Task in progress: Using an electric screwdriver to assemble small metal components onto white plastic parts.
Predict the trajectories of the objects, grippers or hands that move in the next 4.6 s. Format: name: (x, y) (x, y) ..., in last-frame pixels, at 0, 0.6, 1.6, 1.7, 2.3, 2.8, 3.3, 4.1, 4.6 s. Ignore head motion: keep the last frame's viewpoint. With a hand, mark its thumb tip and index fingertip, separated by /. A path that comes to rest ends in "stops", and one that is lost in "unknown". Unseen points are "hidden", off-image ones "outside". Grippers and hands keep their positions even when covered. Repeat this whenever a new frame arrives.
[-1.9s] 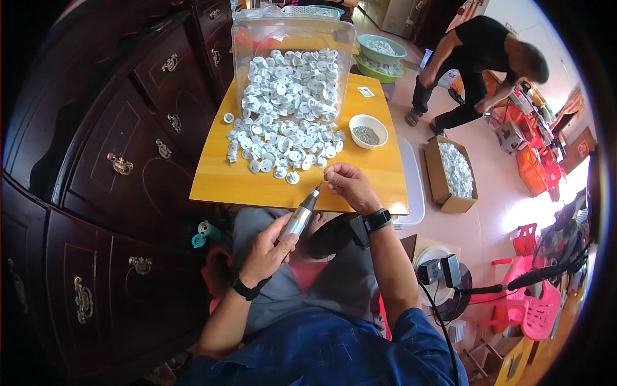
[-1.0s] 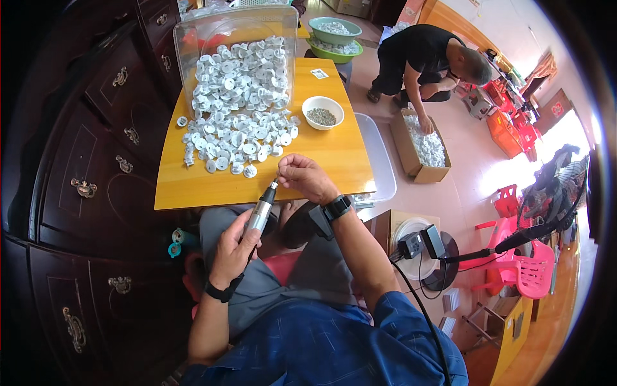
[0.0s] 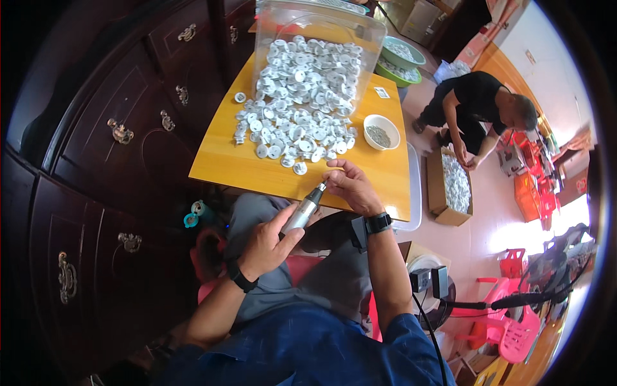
white round plastic part: hidden (348, 147) (334, 177) (334, 177) (333, 178) (332, 182) (331, 183) (369, 178) (390, 176)
right hand: (334, 170)/(332, 166) (343, 152)/(348, 146) (333, 179)/(333, 170) (333, 179)/(333, 170) (332, 180)/(331, 172) (330, 184)/(331, 175) (329, 185)/(329, 176) (373, 157)/(371, 154) (353, 153)/(355, 154)

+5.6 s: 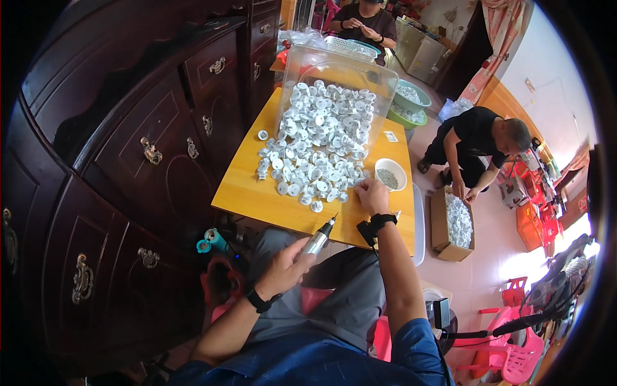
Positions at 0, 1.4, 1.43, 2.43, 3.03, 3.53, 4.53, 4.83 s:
silver electric screwdriver: hidden (324, 246) (323, 247) (313, 235) (315, 239) stops
white round plastic part: (343, 197) (343, 197) (343, 197) (344, 196) (344, 207) (341, 214) stops
right hand: (357, 188)/(360, 188) (351, 213)/(349, 209) (351, 213)/(350, 209) (343, 200)/(348, 191) (344, 206)/(342, 199) (339, 215)/(338, 208) (335, 219)/(336, 212) (335, 219)/(335, 213)

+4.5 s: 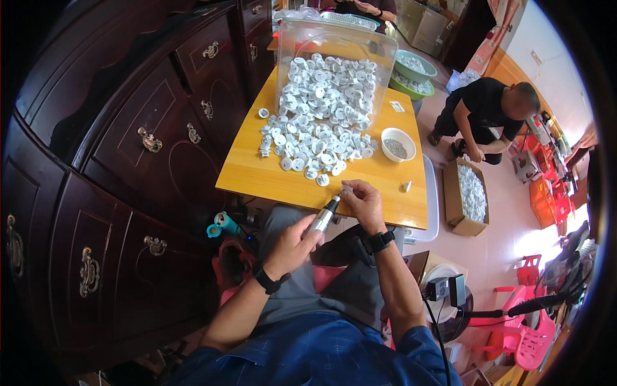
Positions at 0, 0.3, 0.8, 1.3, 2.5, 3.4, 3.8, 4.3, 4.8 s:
white round plastic part: (346, 189) (347, 189) (392, 184) stops
left hand: (319, 233)/(324, 221) (320, 232)/(325, 221) (319, 232)/(322, 219) (318, 235)/(318, 218) (321, 235)/(319, 219) (324, 235)/(323, 218) (327, 242)/(327, 223) stops
right hand: (343, 193)/(343, 185) (343, 193)/(343, 186) (389, 169)/(390, 167) (389, 146)/(394, 145) (393, 142)/(394, 140) (355, 184)/(355, 183) (362, 194)/(363, 191) stops

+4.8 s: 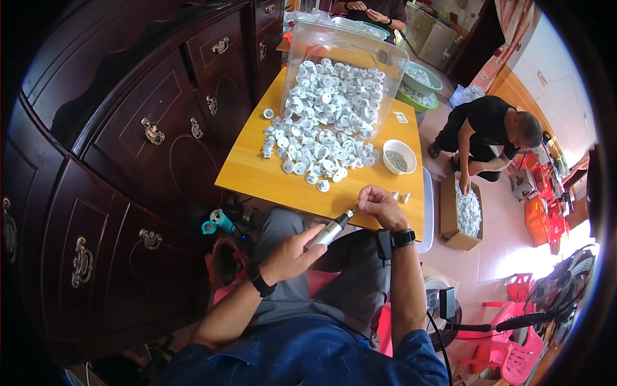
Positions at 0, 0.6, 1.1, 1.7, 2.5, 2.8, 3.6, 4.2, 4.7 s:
silver electric screwdriver: (331, 231) (315, 215) (319, 216) stops
white round plastic part: (341, 173) (341, 176) (344, 185) (340, 188) (339, 191) (339, 193) (339, 194) (389, 192) (389, 192)
left hand: (325, 247)/(324, 228) (312, 230)/(311, 213) (315, 234)/(313, 214) (315, 235)/(315, 219) stops
right hand: (360, 202)/(361, 198) (337, 182)/(342, 175) (341, 187)/(343, 177) (338, 189)/(338, 183) (336, 192)/(338, 186) (336, 193)/(338, 188) (336, 193)/(337, 188) (390, 179)/(388, 177) (387, 158)/(390, 158)

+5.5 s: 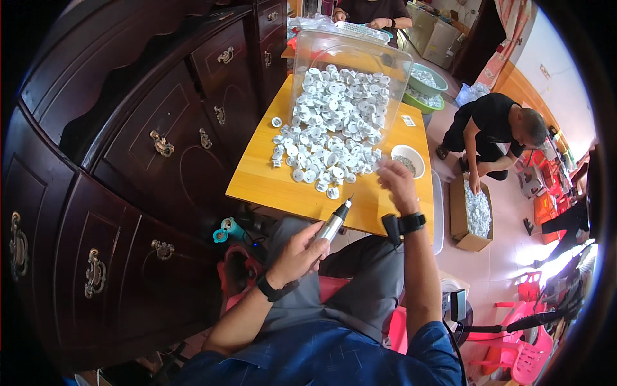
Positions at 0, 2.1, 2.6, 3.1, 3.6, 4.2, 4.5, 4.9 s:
white round plastic part: (333, 193) (351, 196) (360, 200) (359, 201) stops
right hand: (383, 169)/(381, 165) (351, 196)/(348, 190) (357, 201)/(356, 195) (354, 204)/(355, 195) (353, 204)/(354, 197) (353, 206)/(354, 199) stops

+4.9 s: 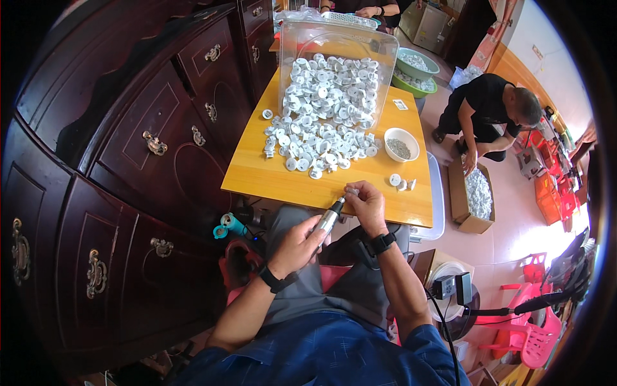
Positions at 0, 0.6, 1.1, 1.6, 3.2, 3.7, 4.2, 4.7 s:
silver electric screwdriver: (329, 219) (327, 217) (329, 217) (328, 218) (329, 216) (319, 204) (316, 202) (322, 209)
white round plastic part: (352, 191) (381, 184) (393, 191) stops
white round plastic part: (344, 163) (344, 163) (344, 163) (344, 163) (344, 163) (345, 165) (342, 166) (349, 177)
left hand: (327, 229)/(332, 218) (326, 226)/(333, 222) (325, 233)/(330, 223) (324, 234)/(327, 218) (325, 233)/(321, 211) (317, 221)/(318, 203) (314, 216)/(314, 199) (321, 222)/(322, 208)
right hand: (348, 194)/(348, 189) (380, 184)/(379, 180) (396, 141)/(398, 141) (397, 145)/(398, 145) (353, 179)/(351, 175) (347, 167)/(342, 169) (334, 165)/(338, 166) (347, 176)/(346, 171)

